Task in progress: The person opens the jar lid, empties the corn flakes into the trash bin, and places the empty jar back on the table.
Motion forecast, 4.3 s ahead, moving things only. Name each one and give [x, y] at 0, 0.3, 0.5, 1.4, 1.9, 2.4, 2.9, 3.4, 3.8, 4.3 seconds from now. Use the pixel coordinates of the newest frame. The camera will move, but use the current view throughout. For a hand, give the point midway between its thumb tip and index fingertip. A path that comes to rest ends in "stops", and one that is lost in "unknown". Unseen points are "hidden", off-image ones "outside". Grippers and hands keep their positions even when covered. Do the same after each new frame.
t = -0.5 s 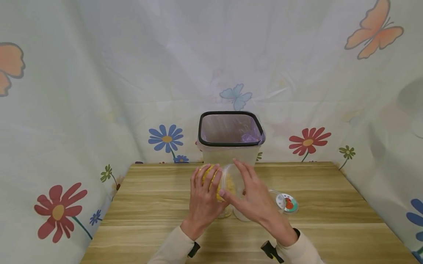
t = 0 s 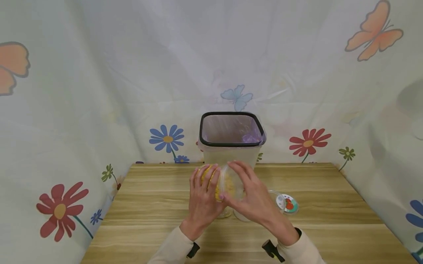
clear plastic corn flakes jar: [216, 184] [215, 185] [215, 185] [210, 185] [192, 188] [176, 191] [167, 190] stops
translucent round jar lid: [231, 184] [228, 186] [229, 186] [235, 188] [224, 200] [210, 211] [200, 220] [195, 227] [194, 222] [193, 218]
left hand: [229, 181] [228, 182] [229, 184] [216, 182] [198, 186] [182, 188] [173, 188] stops
right hand: [227, 178] [226, 183] [226, 186] [229, 186] [217, 198] [204, 210] [196, 218] [193, 227] [191, 224] [190, 220]

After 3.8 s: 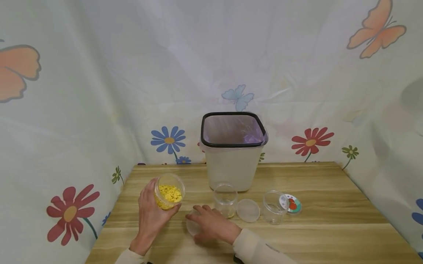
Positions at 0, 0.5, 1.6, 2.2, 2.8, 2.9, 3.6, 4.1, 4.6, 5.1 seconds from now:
clear plastic corn flakes jar: [169, 192] [169, 193] [168, 191] [169, 184] [178, 168] [180, 165] [190, 150] [196, 139] [199, 131] [200, 127]
translucent round jar lid: [196, 224] [195, 219] [195, 214] stops
left hand: [174, 191] [175, 192] [173, 189] [176, 182] [184, 166] [185, 164] [195, 150] [201, 139] [203, 132] [204, 127]
right hand: [194, 226] [193, 221] [188, 207] [197, 193] [211, 178] [214, 175] [238, 149] [248, 134] [256, 124] [259, 122]

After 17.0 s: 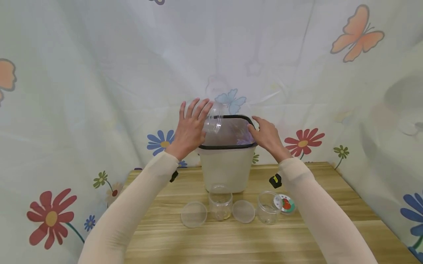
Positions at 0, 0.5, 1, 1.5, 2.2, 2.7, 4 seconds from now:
clear plastic corn flakes jar: hidden [207, 117] [203, 121] [193, 127] [184, 146] [184, 162] [189, 183]

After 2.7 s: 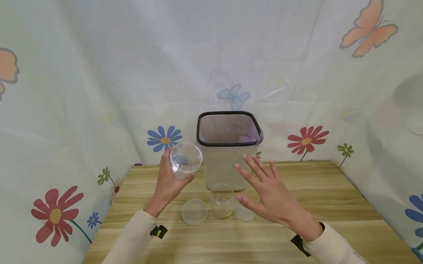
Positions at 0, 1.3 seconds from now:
clear plastic corn flakes jar: [185, 161] [189, 181]
left hand: [189, 161] [192, 178]
right hand: [239, 179] [238, 195]

